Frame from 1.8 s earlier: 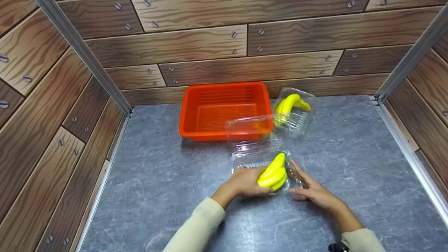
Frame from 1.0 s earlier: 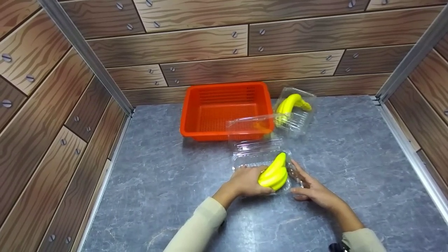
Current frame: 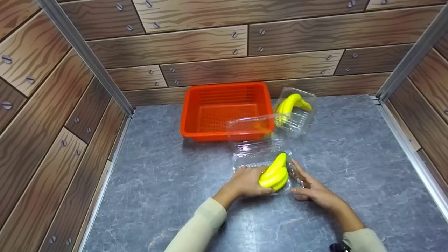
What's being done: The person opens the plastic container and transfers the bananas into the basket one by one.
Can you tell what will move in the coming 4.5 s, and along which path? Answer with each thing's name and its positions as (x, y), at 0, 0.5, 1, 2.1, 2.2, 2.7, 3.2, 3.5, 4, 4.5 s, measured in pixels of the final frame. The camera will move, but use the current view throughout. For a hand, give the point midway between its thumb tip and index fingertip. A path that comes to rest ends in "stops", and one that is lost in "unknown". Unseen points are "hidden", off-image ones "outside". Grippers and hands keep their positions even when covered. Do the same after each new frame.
yellow banana bunch: (275, 174) (274, 172) (274, 170) (267, 161) (264, 161) (248, 158) (233, 158) (224, 160) (211, 158) (205, 144)
left hand: (277, 184) (277, 184) (277, 180) (270, 171) (267, 170) (251, 167) (236, 168) (228, 167) (215, 165) (210, 152)

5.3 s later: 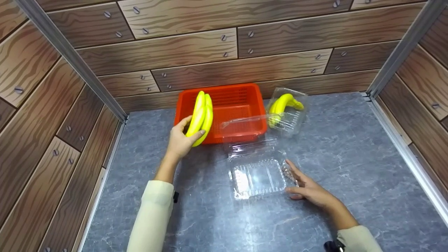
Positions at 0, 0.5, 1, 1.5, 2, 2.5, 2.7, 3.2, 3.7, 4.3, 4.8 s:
yellow banana bunch: (201, 119) (200, 110) (211, 112) (215, 121) (217, 121) (215, 118) (212, 117) (210, 118) stops
left hand: (208, 128) (207, 119) (217, 121) (221, 127) (219, 134) (218, 132) (219, 130) stops

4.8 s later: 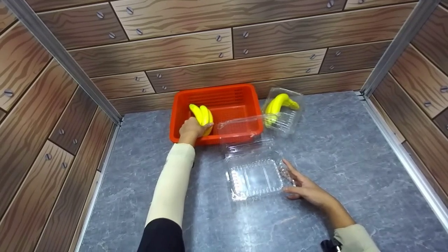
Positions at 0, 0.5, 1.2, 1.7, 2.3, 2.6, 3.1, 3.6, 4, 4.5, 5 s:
clear plastic clamshell container: (253, 158) (253, 158) (253, 158) (253, 158) (253, 158) (253, 158) (267, 156) (282, 153) (292, 151) (307, 148) (320, 144)
left hand: (212, 129) (209, 123) (217, 146) (237, 162) (242, 167) (243, 168) (256, 166) (268, 164) (279, 163) (294, 160) (300, 155)
right hand: (288, 175) (288, 175) (287, 175) (287, 175) (287, 174) (288, 174) (301, 172) (315, 170) (326, 167) (342, 166) (356, 165)

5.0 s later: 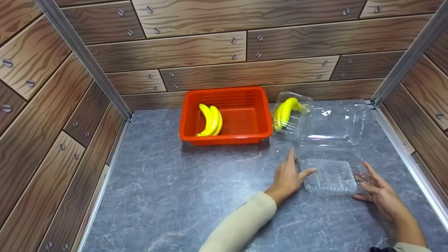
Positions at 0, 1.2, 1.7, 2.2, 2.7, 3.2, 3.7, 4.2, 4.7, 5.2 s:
clear plastic clamshell container: (329, 150) (343, 139) (344, 135) (346, 131) (352, 127) stops
yellow banana bunch: (286, 111) (286, 111) (286, 111) (286, 111) (286, 111) (286, 111) (286, 111) (286, 111) (286, 111) (285, 120)
left hand: (308, 160) (327, 176) (315, 176) (277, 168) (251, 161) (247, 161) (249, 162) (255, 166) stops
right hand: (364, 173) (384, 163) (386, 158) (388, 153) unknown

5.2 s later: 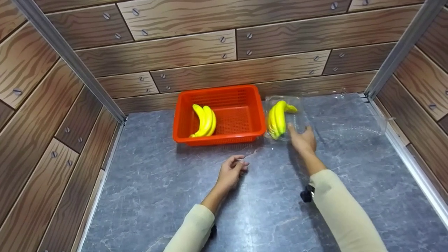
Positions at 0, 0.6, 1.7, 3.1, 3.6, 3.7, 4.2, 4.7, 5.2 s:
yellow banana bunch: (279, 118) (283, 141) (288, 170) (280, 172) (265, 175) (262, 175) (255, 176) stops
clear plastic clamshell container: (285, 118) (291, 140) (293, 165) (283, 166) (268, 169) (265, 169) (258, 170) stops
left hand: (250, 162) (261, 163) (275, 152) (266, 161) (252, 164) (250, 165) (242, 167) stops
right hand: (304, 128) (313, 145) (315, 156) (306, 154) (294, 156) (291, 156) (283, 154) (289, 158) (288, 173)

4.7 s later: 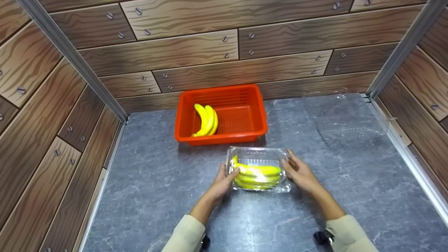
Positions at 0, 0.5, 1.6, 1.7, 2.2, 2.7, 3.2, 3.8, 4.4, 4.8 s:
left hand: (243, 166) (243, 166) (252, 164) (260, 166) (273, 169) stops
right hand: (290, 157) (289, 173) (287, 171) stops

